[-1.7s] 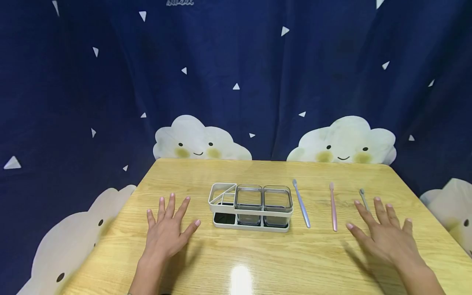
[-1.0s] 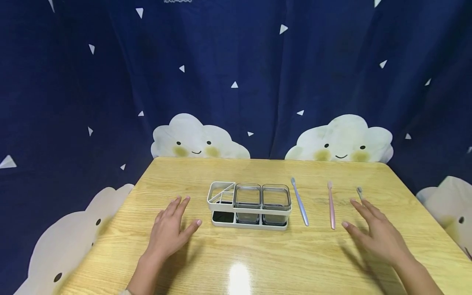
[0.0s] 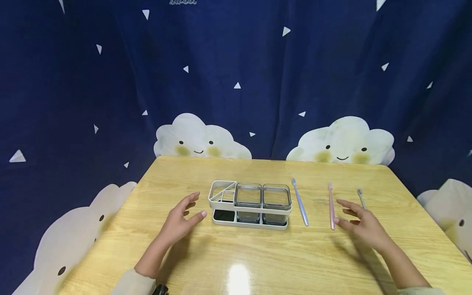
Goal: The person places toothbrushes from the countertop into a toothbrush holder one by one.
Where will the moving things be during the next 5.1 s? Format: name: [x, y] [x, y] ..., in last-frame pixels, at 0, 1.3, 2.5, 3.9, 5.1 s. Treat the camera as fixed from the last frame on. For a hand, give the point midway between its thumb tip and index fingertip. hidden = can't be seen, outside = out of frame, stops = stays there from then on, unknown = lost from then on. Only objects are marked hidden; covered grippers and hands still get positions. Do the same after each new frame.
left hand: [204, 203] [212, 193] [217, 191] stops
right hand: [338, 209] [325, 198] [314, 193] [304, 192] [298, 194]

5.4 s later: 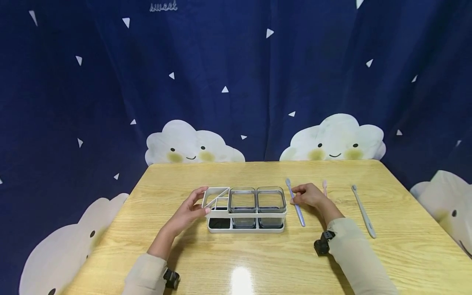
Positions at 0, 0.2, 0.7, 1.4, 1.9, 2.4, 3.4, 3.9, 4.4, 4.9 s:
blue toothbrush: [296, 202] [296, 203] [297, 201] [297, 201] [298, 201] [297, 202] [295, 192] [296, 186] [294, 178] [287, 175]
right hand: [293, 195] [293, 196] [295, 194] [296, 193] [297, 192] [296, 191] [294, 182] [297, 177] [296, 169] [288, 166]

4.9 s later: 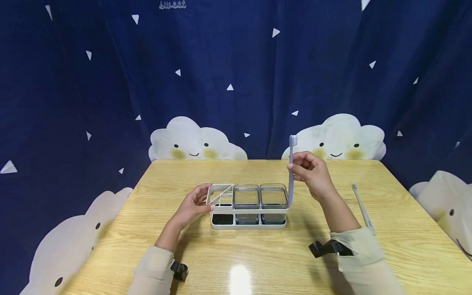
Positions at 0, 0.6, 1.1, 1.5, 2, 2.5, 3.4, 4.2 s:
blue toothbrush: [291, 171] [277, 167] [268, 166] [256, 165] [244, 167] [239, 172] [232, 182] [229, 193]
right hand: [292, 163] [279, 159] [271, 158] [259, 160] [248, 162] [242, 165] [234, 176] [230, 189]

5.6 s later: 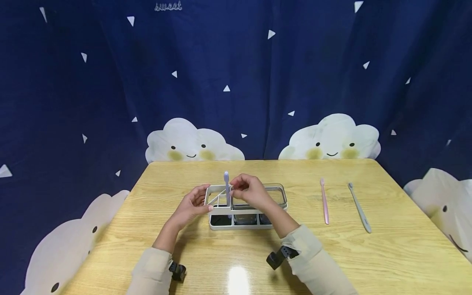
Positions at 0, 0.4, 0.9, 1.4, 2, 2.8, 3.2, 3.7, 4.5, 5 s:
right hand: [233, 190] [243, 185] [251, 184] [256, 184] [268, 182] [285, 180] [293, 180] [303, 181] [316, 181] [322, 183]

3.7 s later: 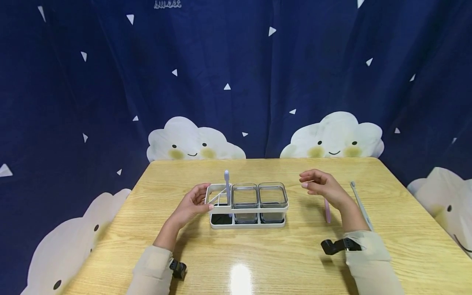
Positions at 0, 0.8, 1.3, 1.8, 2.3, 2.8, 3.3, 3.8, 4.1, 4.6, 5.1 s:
right hand: [304, 180] [317, 180] [323, 183] [327, 183] [328, 186] [330, 189] [330, 191] stops

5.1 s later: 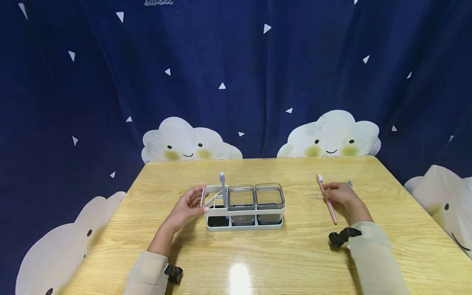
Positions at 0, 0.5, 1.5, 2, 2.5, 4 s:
pink toothbrush: [327, 199] [328, 197] [326, 195] [322, 192] [320, 189] [304, 175]
right hand: [324, 190] [327, 188] [323, 186] [320, 182] [320, 180] [306, 168]

